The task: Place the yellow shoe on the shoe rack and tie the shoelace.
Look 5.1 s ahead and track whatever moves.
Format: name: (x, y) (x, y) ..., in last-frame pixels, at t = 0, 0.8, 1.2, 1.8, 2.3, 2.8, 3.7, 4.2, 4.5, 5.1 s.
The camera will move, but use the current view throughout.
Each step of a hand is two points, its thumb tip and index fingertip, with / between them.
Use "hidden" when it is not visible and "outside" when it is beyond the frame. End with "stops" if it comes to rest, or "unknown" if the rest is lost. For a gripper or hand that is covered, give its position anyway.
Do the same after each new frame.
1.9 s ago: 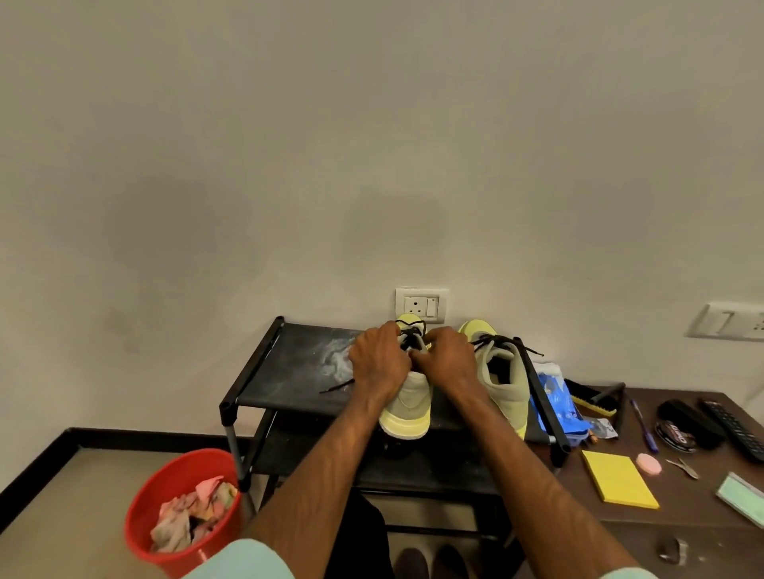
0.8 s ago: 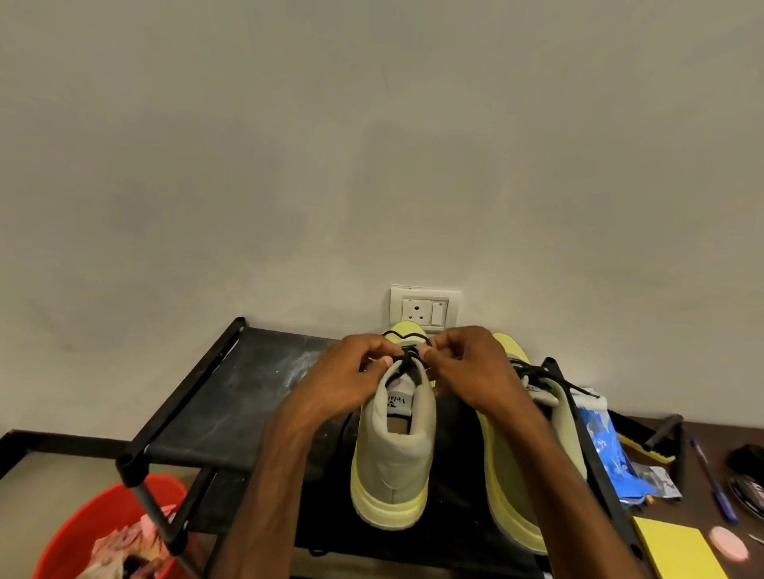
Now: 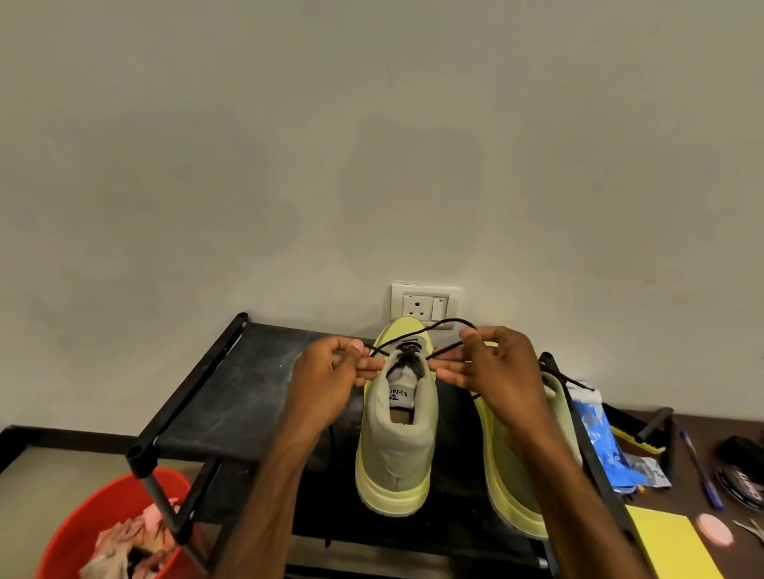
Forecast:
left hand: (359, 342)/(369, 353) (409, 371)/(401, 341) (387, 363)/(376, 360) (401, 347)/(386, 337) (391, 355)/(396, 351) (406, 358)/(397, 337) (395, 341)/(399, 341) (400, 347)/(411, 340) (402, 346)/(404, 348) (395, 337)/(403, 335)
right hand: (467, 327)/(454, 336) (401, 375)/(425, 343) (423, 374)/(434, 358) (412, 360)/(418, 343) (417, 363)/(419, 333) (408, 364)/(417, 356) (428, 352)/(418, 349) (421, 354)/(410, 348) (428, 349)/(419, 342) (418, 343)/(409, 346)

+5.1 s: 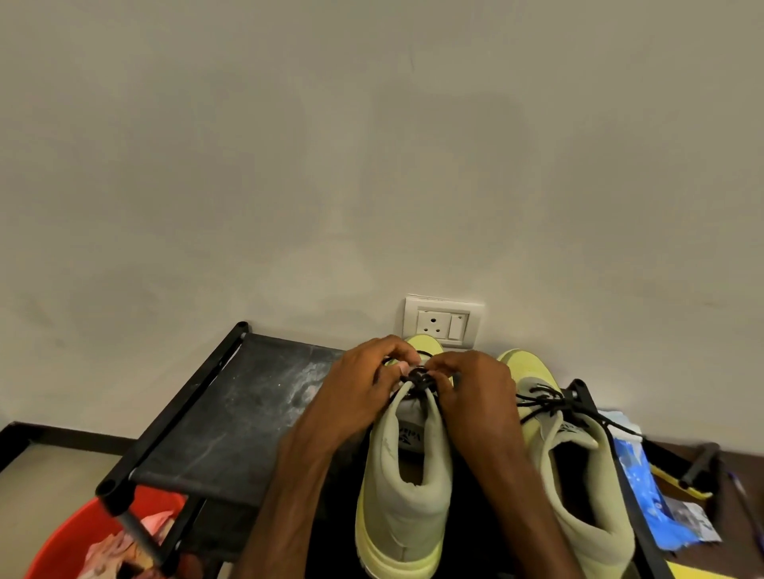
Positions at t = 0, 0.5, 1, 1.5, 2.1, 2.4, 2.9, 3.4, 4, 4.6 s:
black shoelace: (419, 377) (423, 389) (407, 413) (407, 413) (407, 413) (407, 413) (407, 413) (407, 413) (433, 404) (477, 435)
left hand: (409, 363)/(419, 361) (412, 370)/(417, 370) (414, 407)/(406, 374) (398, 401)/(389, 381) (404, 392)/(412, 362) (423, 415)/(414, 363) (411, 369)/(397, 368) (417, 374)/(398, 360) (375, 383)/(393, 395) (376, 308)/(353, 342)
right hand: (435, 371)/(424, 374) (443, 371)/(435, 372) (408, 445)/(412, 430) (404, 452)/(432, 423) (427, 399)/(424, 397) (431, 374)/(420, 383) (429, 378)/(428, 373) (420, 381)/(430, 369) (463, 371)/(454, 385) (482, 302)/(485, 314)

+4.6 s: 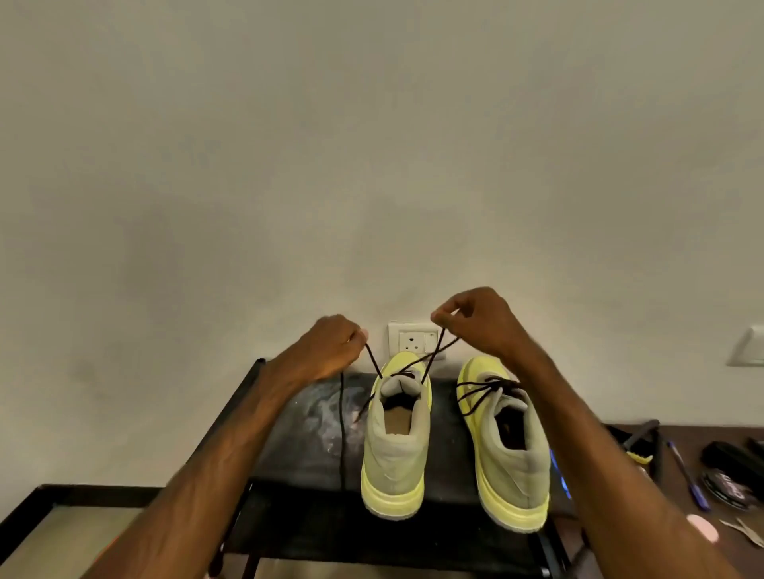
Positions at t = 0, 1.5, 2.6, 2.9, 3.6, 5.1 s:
black shoelace: (412, 364) (391, 319) (397, 393) (398, 386) (370, 384) (404, 371)
left hand: (364, 328)/(350, 354) (396, 236)/(392, 270) (305, 345)/(301, 337) (378, 373)/(389, 369) (377, 352)/(378, 361) (399, 364)/(403, 370)
right hand: (432, 315)/(435, 323) (400, 268)/(405, 268) (469, 322)/(470, 325) (419, 365)/(419, 360) (386, 365)/(388, 385) (416, 273)/(419, 260)

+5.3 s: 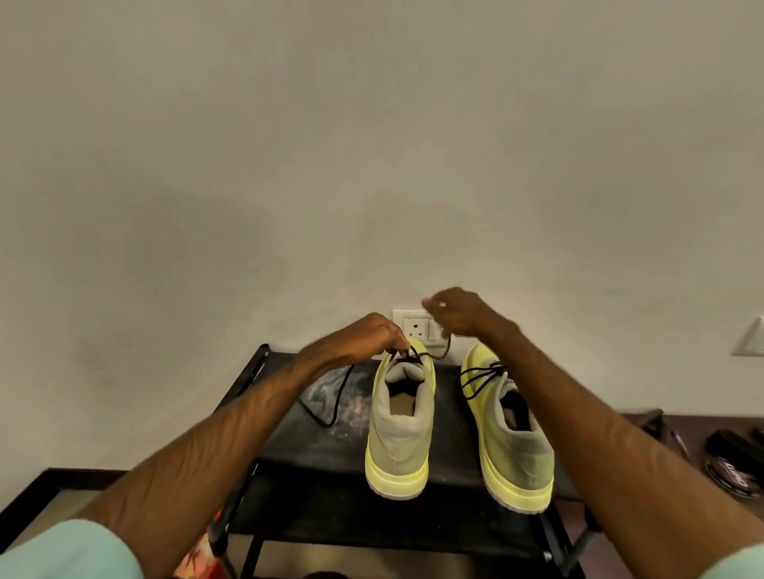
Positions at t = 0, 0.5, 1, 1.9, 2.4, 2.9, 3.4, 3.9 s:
left hand: (403, 342)/(410, 353) (404, 338)/(394, 354) (405, 338)/(400, 357) (398, 350)/(391, 353) (392, 353)/(380, 363) (411, 352)/(394, 356) (411, 348)/(398, 351) (411, 356)/(400, 352)
right hand: (424, 302)/(431, 316) (403, 347)/(418, 358) (493, 245)/(506, 288) (427, 364)/(427, 358) (431, 362)/(432, 360) (407, 330)/(411, 340) (422, 340)/(420, 344) (422, 339)/(419, 341)

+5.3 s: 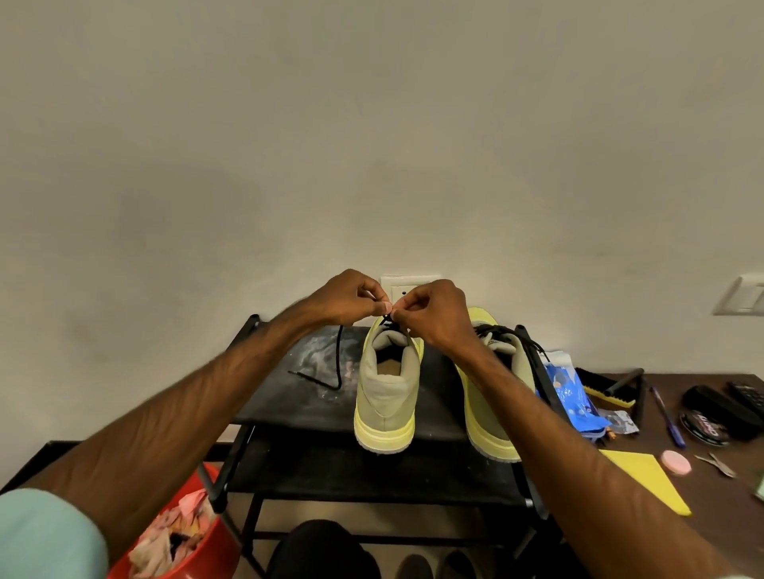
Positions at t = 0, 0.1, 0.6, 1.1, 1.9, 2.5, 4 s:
left hand: (390, 306)/(391, 307) (386, 307)/(391, 310) (391, 308)/(390, 306) (387, 307)/(387, 310) (387, 313)/(383, 311) (395, 315)/(384, 313) (370, 312)/(380, 312)
right hand: (395, 313)/(393, 313) (389, 315)/(394, 311) (399, 304)/(401, 310) (396, 307)/(396, 306) (396, 305)/(396, 303) (394, 311)/(393, 305) (423, 327)/(416, 325)

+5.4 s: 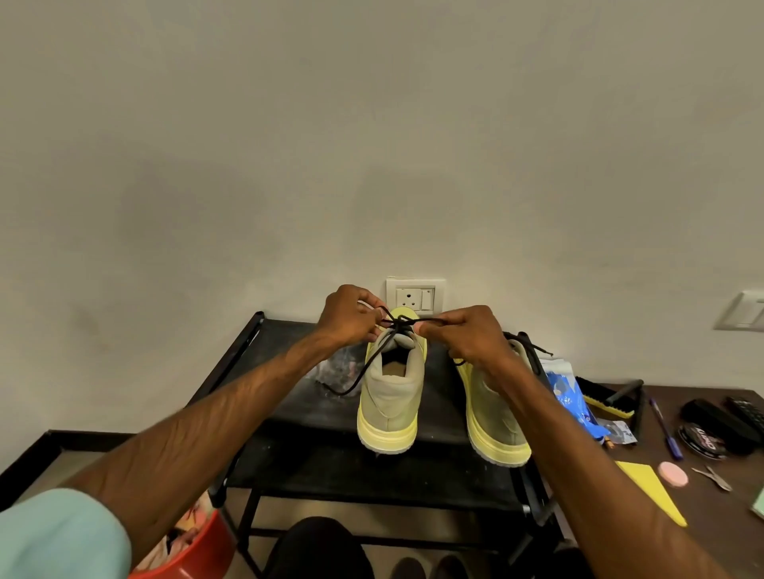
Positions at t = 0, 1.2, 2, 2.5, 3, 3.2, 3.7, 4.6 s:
left hand: (380, 312)/(381, 311) (380, 318)/(381, 317) (389, 321)/(389, 318) (357, 308)/(359, 306) (378, 317)/(373, 319) (355, 305)/(353, 307) (373, 322)/(370, 318) (382, 324)/(402, 313)
right hand: (415, 324)/(420, 322) (417, 334)/(423, 331) (399, 321)/(400, 320) (401, 325)/(399, 326) (401, 324)/(400, 327) (400, 325)/(400, 327) (402, 325)/(400, 329) (416, 331)/(404, 325)

